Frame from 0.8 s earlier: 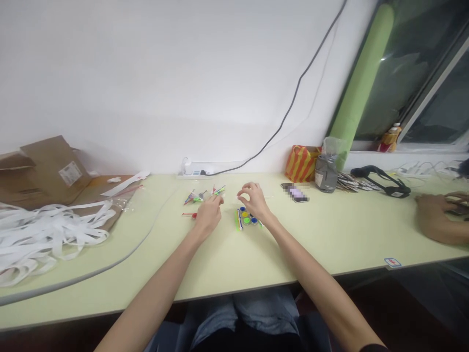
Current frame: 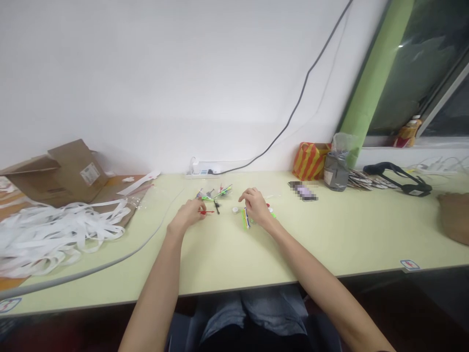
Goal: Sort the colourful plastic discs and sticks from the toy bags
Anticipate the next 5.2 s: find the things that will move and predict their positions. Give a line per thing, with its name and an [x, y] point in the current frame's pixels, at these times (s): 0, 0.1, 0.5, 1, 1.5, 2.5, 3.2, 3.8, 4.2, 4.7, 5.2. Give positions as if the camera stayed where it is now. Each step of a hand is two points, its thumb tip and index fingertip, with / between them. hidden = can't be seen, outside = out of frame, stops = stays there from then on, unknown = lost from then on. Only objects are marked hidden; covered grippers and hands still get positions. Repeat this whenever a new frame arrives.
red plastic disc: [202, 210] [201, 207] [232, 202] [238, 203] [235, 201] [230, 198] [231, 204] [234, 216] stops
red plastic stick: [207, 212] [207, 209] [236, 203] [243, 199] [250, 196] [246, 221] stops
left hand: [204, 217]/[205, 213] [206, 212]/[204, 211] [233, 206]/[235, 205] [244, 205]/[242, 200] [230, 196]/[232, 204] [234, 199]/[234, 200] [236, 207]/[236, 205] [235, 220]/[235, 212] [236, 220]/[236, 211] [235, 216]/[238, 197] [238, 217]/[240, 198]
right hand: [248, 201]/[238, 204] [246, 200]/[236, 203] [234, 204]/[231, 205] [241, 201]/[243, 200] [247, 196]/[250, 199] [246, 210]/[248, 216] [246, 203]/[247, 207] stops

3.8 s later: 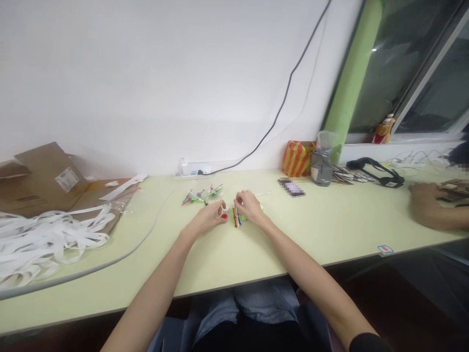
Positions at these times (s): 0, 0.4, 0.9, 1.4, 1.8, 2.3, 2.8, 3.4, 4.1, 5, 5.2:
black plastic disc: [207, 205] [207, 205] [207, 205] [207, 205] [207, 205] [208, 207] [220, 199] [223, 204] hidden [217, 200] [218, 202]
black plastic stick: [208, 210] [208, 210] [208, 210] [208, 210] [208, 210] [213, 210] [221, 198] [224, 204] [226, 203] [236, 218] [236, 218]
left hand: [226, 219]/[226, 211] [226, 219]/[226, 211] [225, 215]/[227, 196] [228, 216]/[230, 197] [203, 203]/[205, 197] [209, 206]/[211, 206] [223, 197]/[216, 200] [226, 200]/[225, 201] [210, 194]/[212, 199] [222, 202]/[222, 200] [223, 204]/[222, 202]
right hand: [237, 200]/[237, 205] [237, 200]/[238, 204] [236, 200]/[237, 205] [237, 201]/[238, 205] [239, 199]/[237, 202] [235, 202]/[233, 204] [222, 202]/[220, 199] [223, 202]/[223, 201] [228, 197]/[232, 201] [235, 206]/[238, 214] [236, 207]/[237, 214]

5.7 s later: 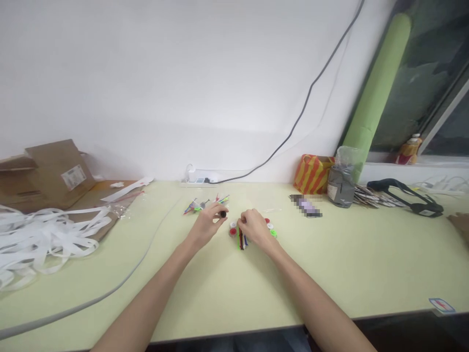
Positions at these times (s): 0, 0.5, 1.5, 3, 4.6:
black plastic disc: [223, 214] [229, 236] [230, 237] stops
left hand: [229, 217]/[231, 214] [233, 245]/[236, 240] [232, 245]/[228, 236] [224, 233]/[229, 225] [207, 221]/[211, 206]
right hand: [243, 220]/[243, 228] [269, 208]/[274, 218] [287, 204]/[293, 215] [286, 207]/[291, 218] [225, 208]/[230, 194]

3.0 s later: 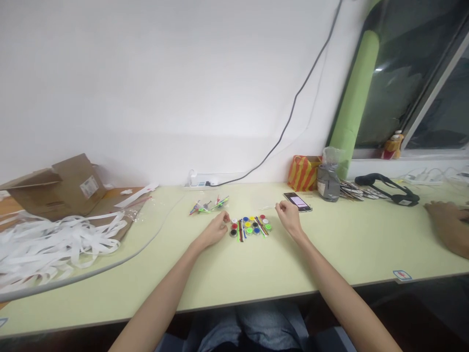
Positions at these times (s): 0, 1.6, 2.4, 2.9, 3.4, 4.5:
clear plastic toy bag: [218, 203] [222, 203] [224, 195] [202, 186] [216, 195] [239, 198]
left hand: [225, 229]/[230, 222] [210, 220]/[213, 207] [204, 203]/[212, 205] [196, 204]/[204, 209] [218, 203]/[216, 199] [231, 209]/[230, 213]
right hand: [278, 205]/[283, 214] [226, 208]/[230, 196] [237, 190]/[221, 185] [219, 164]/[206, 158] [228, 208]/[234, 197] [250, 197]/[249, 194]

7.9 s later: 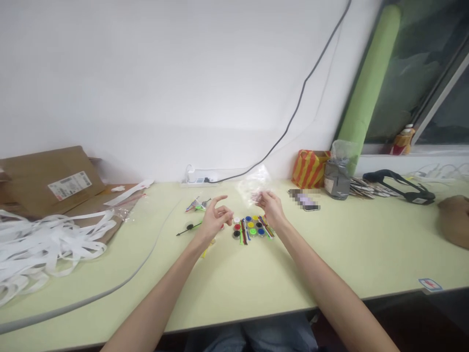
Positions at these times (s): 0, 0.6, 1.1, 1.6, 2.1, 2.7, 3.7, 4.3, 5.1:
clear plastic toy bag: [254, 186] [258, 196] stops
yellow plastic disc: [209, 241] [209, 241] [209, 241] [209, 241] [207, 239] hidden [189, 208] [228, 216] [221, 217]
yellow plastic stick: [206, 251] [206, 251] [206, 251] [206, 251] [204, 251] hidden [192, 208] [230, 214] [240, 213]
black disc-and-stick toy: [190, 227] [190, 227] [190, 227] hidden hidden [173, 232] stops
red disc-and-stick toy: [220, 225] [220, 225] [220, 225] [220, 225] [220, 225] [202, 220] stops
blue disc-and-stick toy: hidden hidden [210, 224] [210, 224] [210, 224] [194, 220] hidden [193, 221] [193, 221]
left hand: [235, 212]/[229, 198] [222, 205]/[219, 196] [238, 233]/[245, 203] [202, 205]/[207, 198] [219, 243]/[219, 213] [198, 231]/[203, 218] [191, 205]/[194, 201] [228, 208]/[229, 201] [226, 208]/[227, 220]
right hand: [262, 190]/[262, 196] [272, 189]/[274, 183] [269, 205]/[266, 198] [260, 217]/[250, 212] [266, 212]/[257, 206] [280, 211]/[272, 211] [259, 212]/[252, 208] [230, 213]/[227, 216] [238, 207]/[242, 210]

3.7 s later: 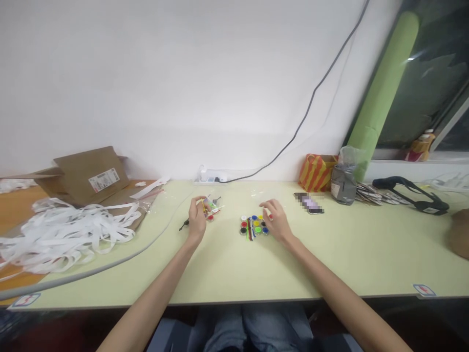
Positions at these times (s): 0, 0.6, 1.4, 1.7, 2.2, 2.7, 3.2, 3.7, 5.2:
yellow plastic disc: [203, 205] [236, 214] [230, 215] [228, 215] [233, 217] [232, 217] [236, 218] stops
yellow plastic stick: [204, 205] [238, 212] [247, 212] [254, 212] [258, 209] [258, 209] [256, 209] [248, 215] [253, 211]
left hand: [205, 203]/[207, 199] [237, 207]/[237, 201] [234, 207]/[235, 217] [237, 211]/[233, 212] [236, 217]/[237, 216] [236, 217]/[237, 217] [237, 218]/[238, 217] [241, 212]/[242, 221] [226, 221]/[223, 228]
right hand: [264, 212]/[258, 208] [238, 212]/[236, 214] [246, 207]/[248, 210] [256, 202]/[258, 207] [258, 202]/[260, 206] [259, 202]/[260, 206] [257, 203]/[258, 206] [248, 206]/[248, 211] [255, 206]/[250, 206]

